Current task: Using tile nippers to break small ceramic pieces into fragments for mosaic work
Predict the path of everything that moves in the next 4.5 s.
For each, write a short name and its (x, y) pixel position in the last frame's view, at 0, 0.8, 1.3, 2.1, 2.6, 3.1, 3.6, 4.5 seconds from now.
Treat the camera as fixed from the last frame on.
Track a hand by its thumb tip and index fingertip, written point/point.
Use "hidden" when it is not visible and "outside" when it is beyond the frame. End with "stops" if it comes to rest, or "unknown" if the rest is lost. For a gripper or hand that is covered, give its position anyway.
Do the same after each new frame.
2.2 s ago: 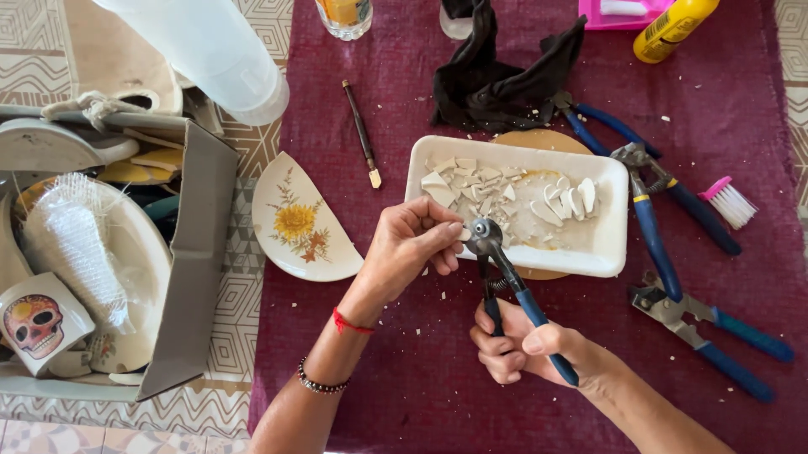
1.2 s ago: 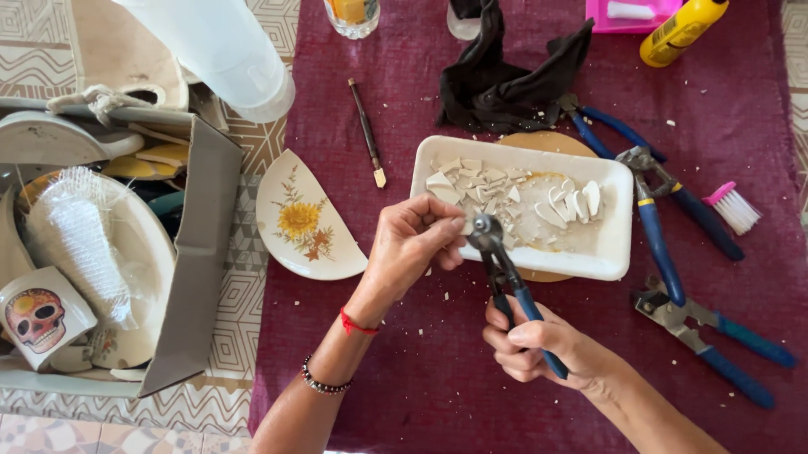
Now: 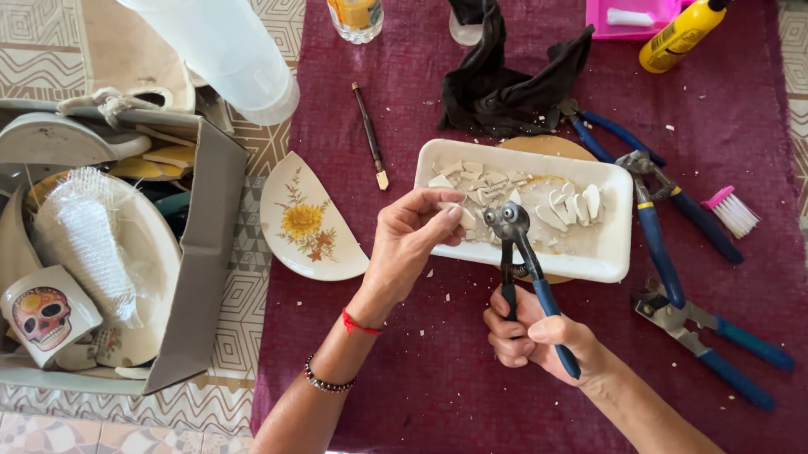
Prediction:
blue-handled wheeled tile nippers: (526, 270) (526, 271) (515, 278) (509, 282) stops
small white ceramic shard: (454, 209) (459, 216) (465, 221) (466, 228) stops
left hand: (455, 211)/(460, 200) (463, 222)/(463, 202) (466, 224)/(468, 205) (467, 222)/(465, 220) stops
right hand: (530, 335)/(509, 317) (529, 336)/(508, 317) (515, 346)/(498, 324) (512, 348)/(492, 327) (515, 353)/(493, 335) (512, 349)/(495, 332) (504, 341)/(500, 332) (514, 346)/(499, 329)

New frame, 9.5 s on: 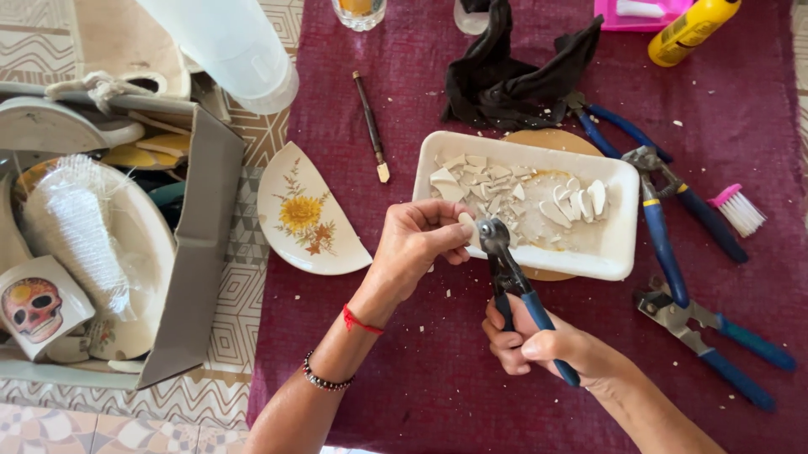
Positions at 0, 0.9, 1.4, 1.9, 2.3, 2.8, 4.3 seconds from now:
right hand: (523, 353)/(503, 330) (513, 348)/(504, 331) (517, 351)/(502, 331) (505, 345)/(504, 333) (496, 338)/(504, 330) (517, 349)/(499, 331) (514, 347)/(499, 331)

